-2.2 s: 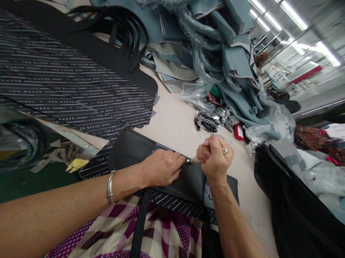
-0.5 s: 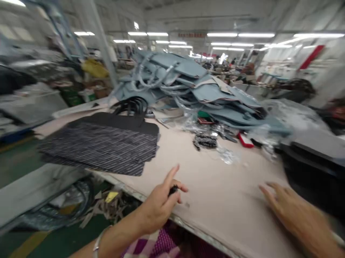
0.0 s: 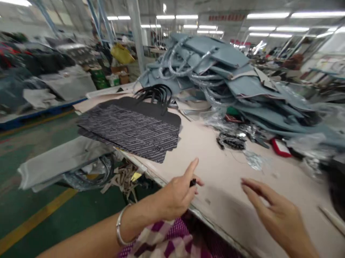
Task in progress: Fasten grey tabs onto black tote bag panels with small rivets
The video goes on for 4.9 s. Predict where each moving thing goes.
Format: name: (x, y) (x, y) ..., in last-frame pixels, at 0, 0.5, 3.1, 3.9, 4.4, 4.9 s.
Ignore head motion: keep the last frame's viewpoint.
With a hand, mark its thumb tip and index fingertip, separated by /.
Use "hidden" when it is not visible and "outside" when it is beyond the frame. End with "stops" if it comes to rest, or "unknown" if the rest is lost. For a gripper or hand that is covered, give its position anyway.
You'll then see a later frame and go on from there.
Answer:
black tote panel with striped lining: (132, 125) (132, 125) (168, 160) (197, 198) (195, 190) (184, 188)
small black rivet stud: (193, 182) (190, 190) hidden (215, 197) (199, 200) (190, 196)
left hand: (195, 191)/(198, 160) (186, 194)/(195, 164) (165, 143)/(167, 135) (191, 165)/(187, 160) (198, 172)/(198, 176) unknown

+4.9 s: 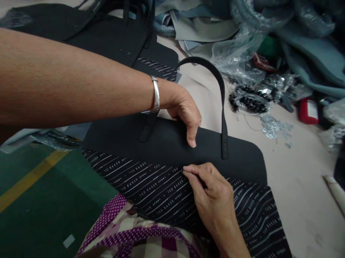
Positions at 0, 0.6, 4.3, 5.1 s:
black tote panel with striped lining: (175, 176) (169, 174) (194, 160) (187, 168)
small silver backing washer: hidden hidden (298, 141) (203, 137)
right hand: (190, 172)/(184, 169) (189, 167)/(186, 169) (301, 143)/(297, 136) (212, 142)/(205, 136)

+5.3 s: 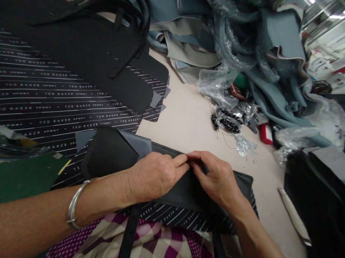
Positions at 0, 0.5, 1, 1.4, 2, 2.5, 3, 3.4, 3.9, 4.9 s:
white-handled hand tool: (294, 215) (294, 215) (294, 215) (294, 215) (290, 204) (322, 210) (219, 167) (214, 162) (219, 164) (212, 160)
left hand: (178, 173)/(187, 166) (178, 172)/(188, 165) (180, 173)/(187, 166) (180, 172)/(188, 165) (177, 171)/(188, 165) (176, 171)/(188, 166) (178, 172)/(188, 166) (175, 175)/(188, 167) (177, 173)/(184, 169) (177, 172)/(178, 169)
right hand: (195, 163)/(188, 158) (191, 159)/(188, 154) (192, 159)/(190, 157) (193, 159)/(189, 154) (282, 198)/(290, 195) (318, 204)/(318, 196) (255, 148)/(247, 166) (251, 144)/(243, 164) (209, 151)/(204, 175) (227, 133)/(224, 160)

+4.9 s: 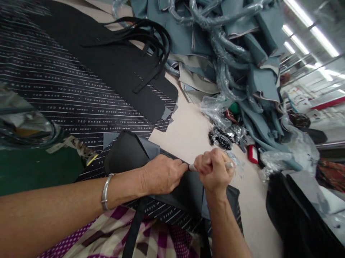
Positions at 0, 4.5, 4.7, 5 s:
black tote panel with striped lining: (170, 193) (342, 211) stops
black tote panel with striped lining: (89, 82) (159, 165) (193, 208) (177, 218)
white-handled hand tool: (211, 166) (256, 173) stops
small black rivet stud: hidden hidden (279, 235) (195, 200)
left hand: (178, 177)/(179, 175) (197, 111)/(182, 104) (205, 161)/(193, 153) (188, 172)/(183, 165)

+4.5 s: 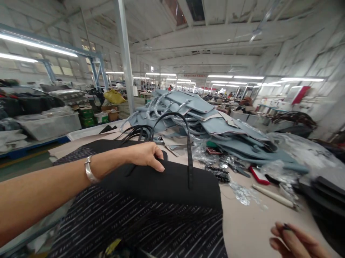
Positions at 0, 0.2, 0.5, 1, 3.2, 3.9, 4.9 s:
black tote panel with striped lining: (146, 211) (190, 253) outside outside (196, 251) (193, 242) (184, 243)
small black rivet stud: hidden (284, 255) (209, 257) outside hidden hidden hidden
left hand: (162, 172)/(158, 170) (191, 202)/(182, 200) (193, 224)/(186, 218) (195, 235)/(193, 231) outside (195, 237)/(206, 226) (195, 236)/(205, 231)

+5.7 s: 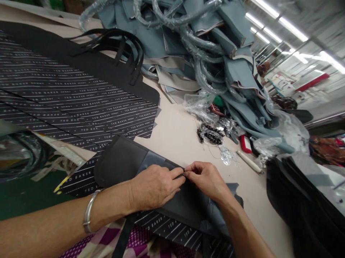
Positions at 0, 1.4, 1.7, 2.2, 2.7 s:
white-handled hand tool: (249, 161) (264, 180) (212, 185) (210, 181) hidden
right hand: (187, 173)/(185, 175) (281, 181)/(279, 177) (247, 174)/(237, 190) (235, 164)/(228, 184) unknown

